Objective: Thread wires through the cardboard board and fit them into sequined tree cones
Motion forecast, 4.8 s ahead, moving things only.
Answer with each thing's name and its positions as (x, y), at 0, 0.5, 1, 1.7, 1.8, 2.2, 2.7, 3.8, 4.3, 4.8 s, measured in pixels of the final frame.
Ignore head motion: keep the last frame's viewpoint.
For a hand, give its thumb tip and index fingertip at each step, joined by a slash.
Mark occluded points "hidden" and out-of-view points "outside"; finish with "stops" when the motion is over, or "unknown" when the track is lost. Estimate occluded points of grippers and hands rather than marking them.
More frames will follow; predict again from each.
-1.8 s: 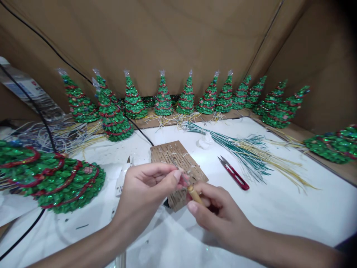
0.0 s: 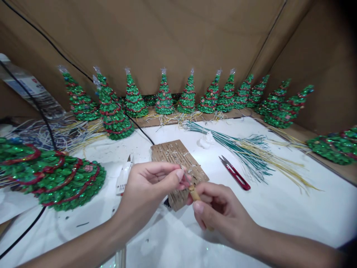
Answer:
wooden-handled awl: (195, 195) (201, 203) (200, 202) (197, 198) (197, 198) (197, 199) (199, 195) (200, 197) (198, 188) (199, 187)
left hand: (186, 171)/(189, 173) (188, 173)/(190, 175) (190, 174)/(192, 183) (190, 172)/(192, 180) (190, 173)/(191, 180) (190, 176)/(191, 180) (188, 174)/(192, 180) (189, 172)/(187, 183) (188, 171)/(186, 168) (186, 169)/(182, 178)
right hand: (192, 206)/(193, 213) (202, 198)/(187, 216) (200, 201)/(191, 217) (196, 199)/(191, 214) (196, 200)/(190, 214) (196, 200)/(191, 214) (198, 197)/(195, 215) (189, 206)/(197, 207) (196, 194)/(192, 199) (194, 192)/(197, 198)

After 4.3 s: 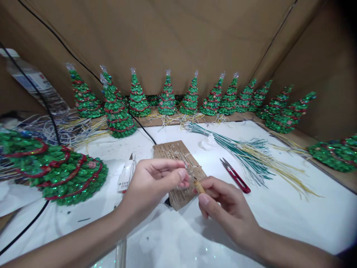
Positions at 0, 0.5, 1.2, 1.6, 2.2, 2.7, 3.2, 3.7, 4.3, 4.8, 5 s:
wooden-handled awl: (200, 188) (201, 187) (204, 177) (203, 183) (204, 190) (204, 189) (204, 189) (203, 188) (206, 189) (201, 184) (203, 185)
left hand: (191, 171)/(189, 168) (189, 169)/(185, 178) (187, 167)/(185, 175) (189, 171)/(190, 166) (183, 170)/(184, 180) (186, 169)/(186, 171) (187, 168)/(187, 178) (185, 168)/(186, 177) (182, 165)/(183, 175) (181, 165)/(182, 177) (183, 167)/(184, 171)
right hand: (199, 194)/(194, 199) (196, 192)/(199, 198) (205, 184)/(206, 195) (196, 188)/(205, 192) (198, 194)/(207, 197) (199, 192)/(208, 196) (198, 192)/(208, 199) (198, 191)/(207, 199) (199, 191)/(207, 196) (202, 191)/(197, 190) (202, 192)/(199, 190)

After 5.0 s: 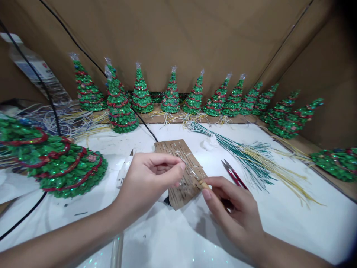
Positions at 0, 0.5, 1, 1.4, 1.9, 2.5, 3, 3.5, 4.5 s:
wooden-handled awl: (205, 186) (206, 193) (203, 197) (202, 197) (202, 190) (205, 190) (202, 184) (204, 181) (209, 190)
left hand: (186, 166)/(187, 171) (183, 167)/(184, 182) (179, 171)/(181, 187) (176, 173)/(181, 182) (178, 168)/(182, 178) (179, 167)/(181, 173) (179, 166)/(181, 171) (178, 159)/(172, 177) (173, 182)/(179, 186)
right hand: (204, 193)/(201, 191) (204, 199)/(203, 194) (203, 201)/(199, 196) (201, 202)/(198, 195) (205, 195)/(203, 204) (199, 192)/(202, 188) (206, 186)/(205, 197) (206, 184)/(205, 192) (205, 192)/(202, 188)

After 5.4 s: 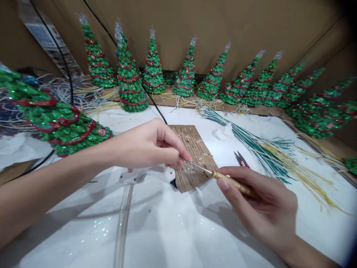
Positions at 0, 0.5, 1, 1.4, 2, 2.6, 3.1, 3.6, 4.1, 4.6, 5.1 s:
wooden-handled awl: (225, 179) (219, 184) (207, 198) (208, 199) (205, 196) (204, 196) (203, 197) (202, 203) (196, 210) (197, 217) (198, 216)
left hand: (179, 160)/(191, 166) (176, 169)/(178, 175) (162, 183)/(164, 198) (161, 188)/(163, 208) (161, 182)/(162, 203) (163, 177)/(164, 195) (168, 182)/(171, 193) (159, 188)/(155, 204) (153, 196)/(155, 210) (148, 193)/(149, 218) (155, 187)/(154, 207)
right hand: (220, 180)/(217, 178) (213, 188)/(212, 181) (207, 201)/(201, 194) (206, 201)/(202, 192) (205, 198)/(199, 198) (204, 199)/(196, 194) (204, 200)/(196, 198) (201, 203)/(196, 203) (199, 211)/(194, 209) (198, 216)/(191, 213) (199, 214)/(192, 213)

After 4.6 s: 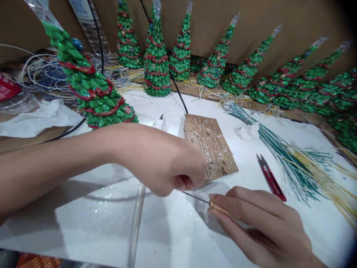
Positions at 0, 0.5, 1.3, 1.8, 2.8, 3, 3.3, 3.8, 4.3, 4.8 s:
wooden-handled awl: (219, 208) (219, 208) (233, 188) (232, 182) stops
left hand: (172, 175)/(175, 198) (178, 170)/(178, 189) (210, 149)/(210, 157) (201, 165)/(203, 175) (202, 165)/(204, 172) (202, 165)/(205, 172) (201, 165)/(205, 172) (203, 164)/(206, 172) (202, 164)/(206, 172) (200, 165)/(206, 174)
right hand: (220, 208)/(213, 203) (219, 206)/(213, 203) (231, 188)/(229, 192) (233, 184)/(231, 189) (232, 181)/(229, 187) stops

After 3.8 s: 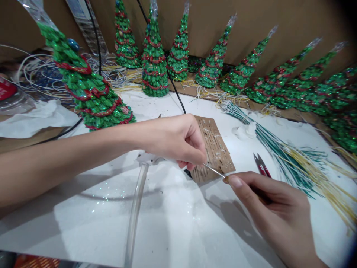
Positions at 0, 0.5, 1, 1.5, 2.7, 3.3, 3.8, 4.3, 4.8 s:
left hand: (199, 164)/(202, 171) (198, 164)/(202, 172) (196, 165)/(202, 174) (195, 165)/(201, 175) (196, 163)/(194, 172) (199, 163)/(197, 169) (197, 160)/(198, 169) (196, 157)/(193, 166) (195, 163)/(193, 171)

